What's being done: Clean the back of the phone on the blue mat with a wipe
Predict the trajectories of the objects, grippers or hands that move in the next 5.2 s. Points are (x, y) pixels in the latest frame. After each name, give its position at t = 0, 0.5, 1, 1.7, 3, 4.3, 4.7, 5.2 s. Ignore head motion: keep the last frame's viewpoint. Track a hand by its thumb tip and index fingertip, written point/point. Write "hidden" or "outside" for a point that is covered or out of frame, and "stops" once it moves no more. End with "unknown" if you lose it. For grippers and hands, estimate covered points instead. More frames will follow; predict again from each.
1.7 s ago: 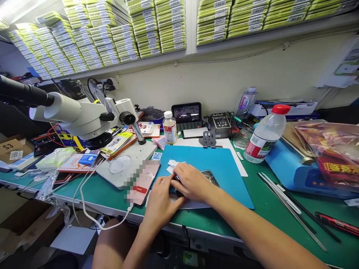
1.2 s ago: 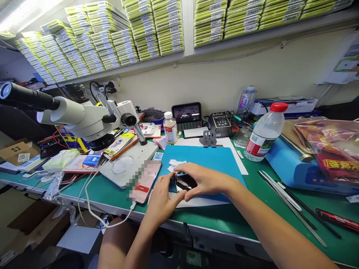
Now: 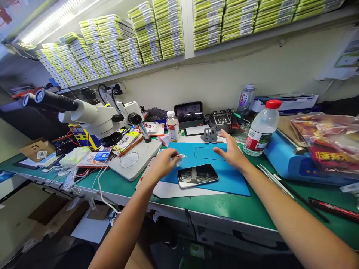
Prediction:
white wipe: (179, 158) (182, 177) (180, 175) (179, 172) (183, 163) (204, 165) (207, 170) (201, 171)
left hand: (178, 157)/(179, 160) (185, 200)/(187, 180) (190, 198)/(186, 179) (193, 197)/(182, 176) (206, 192)/(188, 169) (232, 190)/(216, 171) (235, 200)/(213, 174) (214, 194)/(204, 176)
right hand: (212, 147)/(218, 128) (203, 181)/(194, 160) (202, 184)/(193, 164) (201, 184)/(198, 168) (202, 156)/(199, 165) (209, 152)/(198, 158) stops

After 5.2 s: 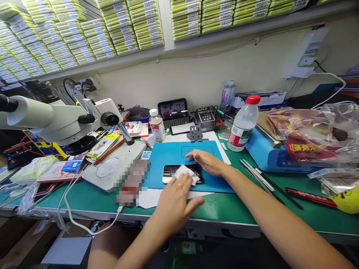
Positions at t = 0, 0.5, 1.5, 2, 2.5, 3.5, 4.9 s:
white wipe: (187, 174) (172, 168) (194, 165) (181, 166) (168, 165) (198, 169) (184, 170)
left hand: (202, 196)/(191, 176) (193, 189)/(178, 171) (221, 187)/(201, 167) (198, 183)/(188, 168) (184, 181)/(172, 168) (225, 200)/(203, 174) (205, 193)/(187, 171)
right hand: (195, 153)/(185, 159) (190, 156)/(183, 151) (192, 154)/(184, 154) (192, 153)/(185, 156) (192, 153)/(185, 156) (192, 152)/(184, 157) (188, 158)/(189, 162)

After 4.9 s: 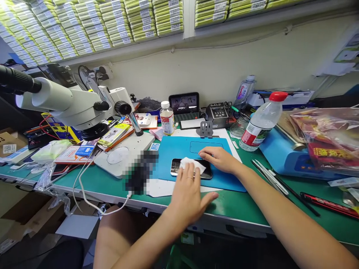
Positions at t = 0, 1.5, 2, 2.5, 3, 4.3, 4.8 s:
white wipe: (192, 165) (175, 164) (207, 170) (180, 151) stops
clear black-edged screen protector: (206, 147) (206, 147) (206, 147) (200, 148) (201, 149) (200, 163) (189, 166)
left hand: (215, 190)/(196, 166) (194, 182)/(181, 164) (223, 191)/(217, 178) (181, 141)/(185, 140) (197, 146)/(195, 145) (195, 174)/(191, 149) (178, 177)/(171, 157)
right hand: (199, 153)/(198, 158) (204, 146)/(202, 146) (207, 152)/(207, 136) (206, 156)/(202, 140) (203, 149)/(201, 136) (206, 172)/(199, 148) (204, 174)/(199, 150)

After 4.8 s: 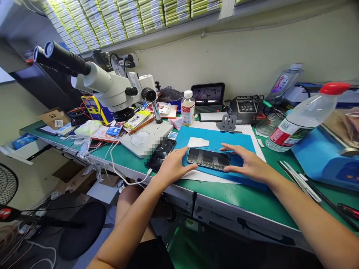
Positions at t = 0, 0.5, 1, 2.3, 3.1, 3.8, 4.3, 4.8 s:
left hand: (195, 166)/(190, 146) (194, 164)/(192, 152) (195, 163)/(195, 156) (197, 166)/(196, 157) (204, 165)/(207, 149) (202, 167)/(205, 149) (197, 164)/(201, 148) (197, 164)/(201, 149)
right hand: (223, 167)/(219, 143) (222, 171)/(216, 149) (222, 172)/(216, 149) (221, 173)/(218, 153) stops

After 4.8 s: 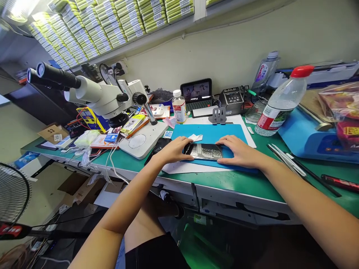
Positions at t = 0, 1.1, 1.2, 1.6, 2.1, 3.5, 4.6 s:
left hand: (192, 158)/(195, 143) (192, 158)/(194, 142) (192, 158)/(195, 142) (192, 158)/(193, 142) (192, 158)/(193, 142) (193, 159)/(195, 144) (199, 163)/(199, 149)

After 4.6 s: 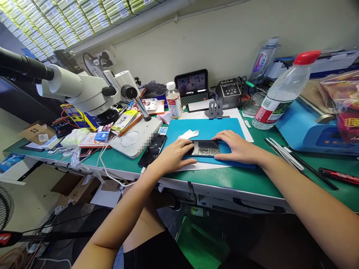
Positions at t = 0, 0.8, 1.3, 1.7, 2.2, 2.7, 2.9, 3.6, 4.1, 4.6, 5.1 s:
white wipe: (189, 134) (184, 129) (193, 146) (211, 145) (192, 144) (193, 144) (185, 144) (187, 140) (198, 144) (199, 146) (185, 144)
left hand: (195, 160)/(196, 146) (175, 128)/(178, 131) (189, 152)/(192, 151) (218, 158)/(213, 152) (194, 157)/(195, 153) (201, 156)/(199, 152) (188, 153)/(189, 150) (191, 151)/(191, 150) (202, 158)/(201, 150) (204, 160)/(202, 149) (189, 160)/(190, 150)
right hand: (213, 157)/(209, 142) (217, 144)/(210, 139) (223, 139)/(209, 138) (227, 138)/(211, 137) stops

